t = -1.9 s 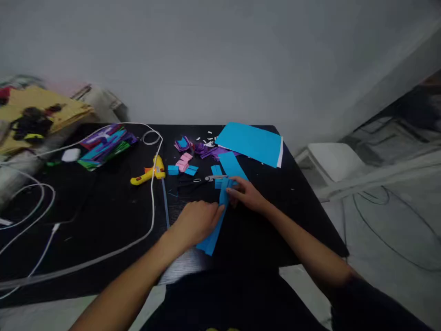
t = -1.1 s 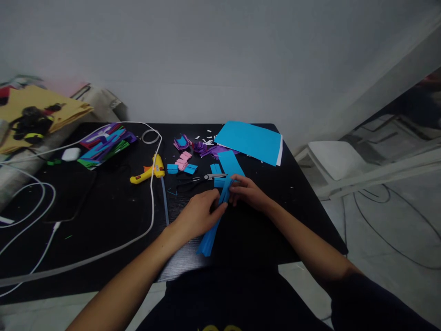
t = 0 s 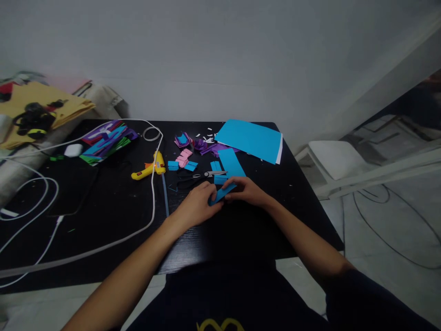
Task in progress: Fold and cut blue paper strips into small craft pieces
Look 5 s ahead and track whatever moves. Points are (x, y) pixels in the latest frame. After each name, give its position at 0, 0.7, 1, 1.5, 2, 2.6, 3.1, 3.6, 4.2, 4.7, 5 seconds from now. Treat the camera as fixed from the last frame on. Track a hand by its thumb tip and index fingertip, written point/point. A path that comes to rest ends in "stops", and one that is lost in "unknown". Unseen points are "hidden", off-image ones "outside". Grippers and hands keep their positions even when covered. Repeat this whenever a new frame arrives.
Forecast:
long folded blue paper strip: (218, 196) (221, 194) (206, 216) (205, 218) (207, 221) (214, 223) (229, 225) (233, 224) (242, 223) stops
left hand: (220, 202)/(213, 202) (226, 199)/(214, 202) (225, 198)/(214, 200) (223, 195)/(217, 196) (224, 195)/(214, 204) (224, 197)/(216, 207) (227, 201)/(221, 213) (227, 198)/(219, 207) (221, 192)/(221, 187) stops
right hand: (225, 199)/(223, 190) (225, 196)/(222, 191) (225, 191)/(222, 182) (223, 186)/(221, 184) (223, 186)/(223, 184) (223, 184)/(222, 180) (221, 186)/(221, 183) (221, 188)/(219, 183) stops

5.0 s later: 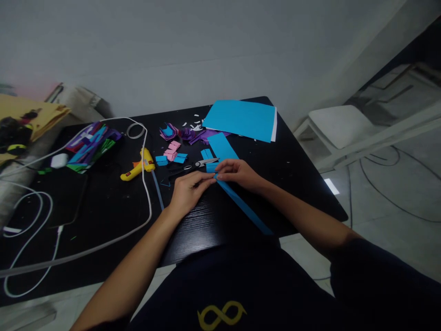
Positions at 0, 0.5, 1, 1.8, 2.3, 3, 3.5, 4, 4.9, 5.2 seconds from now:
long folded blue paper strip: (243, 205) (244, 203) (246, 198) (246, 197) (246, 198) (244, 200) (240, 195) (239, 194) (203, 180) (212, 186)
left hand: (215, 181)/(216, 177) (215, 181)/(217, 177) (217, 180)/(217, 177) (217, 180)/(218, 176) (216, 179)/(216, 177) (211, 176)/(209, 182) (208, 175)/(206, 180) (209, 173)/(207, 180) (184, 162)/(185, 161) (211, 184)/(207, 189)
right hand: (217, 178)/(216, 171) (216, 177)/(217, 174) (216, 175)/(217, 173) (215, 175)/(217, 173) (215, 175)/(216, 171) (214, 178)/(215, 173) (211, 176)/(212, 182) (210, 180)/(212, 185) (215, 185)/(219, 189) (216, 193)/(216, 189)

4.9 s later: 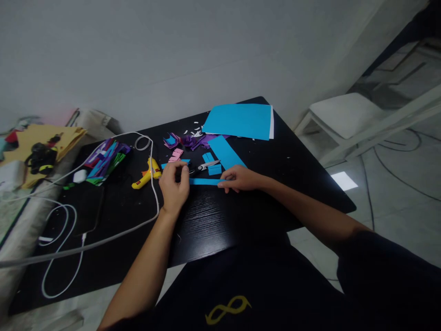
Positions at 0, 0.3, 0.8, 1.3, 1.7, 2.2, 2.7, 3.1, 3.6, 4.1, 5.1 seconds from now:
long folded blue paper strip: (205, 182) (215, 188) (214, 184) (208, 199) (207, 201) (206, 208) (209, 211) (205, 212) (201, 213) stops
left hand: (186, 167)/(188, 166) (213, 185)/(211, 191) (216, 187)/(213, 193) (219, 180)/(216, 188) (220, 181)/(216, 188) (218, 179)/(215, 186) (217, 178)/(215, 185) stops
right hand: (217, 187)/(223, 190) (220, 194)/(220, 190) (223, 172)/(224, 165) (218, 171)/(217, 168) (217, 172)/(217, 169) (216, 176)/(218, 172) (216, 178)/(214, 174) stops

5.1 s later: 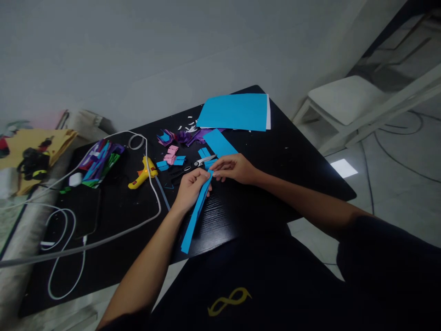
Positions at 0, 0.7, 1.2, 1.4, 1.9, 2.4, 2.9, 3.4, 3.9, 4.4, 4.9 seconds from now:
long folded blue paper strip: (197, 210) (202, 202) (203, 201) (205, 195) (206, 192) (207, 191) (208, 188) (210, 183) (211, 179) stops
right hand: (213, 176)/(210, 170) (213, 168)/(216, 171) (213, 170)/(216, 171) (214, 167)/(217, 169) (214, 166)/(218, 170) (213, 169)/(219, 169) (211, 172)/(215, 172) stops

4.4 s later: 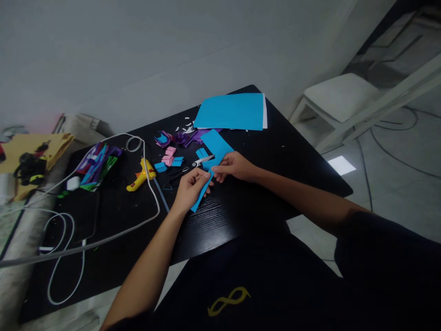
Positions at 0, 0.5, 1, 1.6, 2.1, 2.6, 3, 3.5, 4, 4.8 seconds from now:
long folded blue paper strip: (209, 179) (210, 179) (211, 179) (210, 181) (213, 171) (214, 169) (215, 165) (217, 165) (219, 161) (223, 154)
right hand: (210, 171)/(212, 173) (209, 172)/(213, 175) (212, 166)/(215, 167) (215, 155)/(222, 159) (213, 161)/(220, 162) (209, 169)/(214, 175) (209, 168)/(214, 173) (209, 171)/(213, 175) (208, 169)/(213, 174) (210, 167)/(215, 171)

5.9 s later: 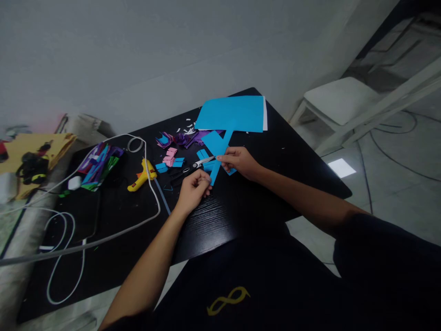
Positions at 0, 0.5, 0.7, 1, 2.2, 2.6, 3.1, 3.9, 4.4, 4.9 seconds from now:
long folded blue paper strip: (222, 153) (217, 160) (218, 157) (216, 162) (216, 161) (214, 170) (212, 180) (215, 196) (220, 205) (217, 196)
left hand: (212, 179)/(210, 183) (213, 176)/(210, 182) (213, 177)/(211, 182) (214, 176)/(211, 182) (216, 175)/(212, 183) (215, 176)/(210, 184) (214, 175)/(210, 182) (212, 174)/(207, 181) (210, 172)/(206, 181) (202, 168)/(201, 175)
right hand: (214, 158)/(224, 163) (210, 169)/(220, 172) (212, 165)/(221, 168) (210, 173)/(218, 174) (210, 170)/(219, 172) (209, 170)/(219, 173) (209, 173)/(217, 176) (210, 184)/(217, 186) (210, 183)/(217, 186) (213, 189)/(215, 184)

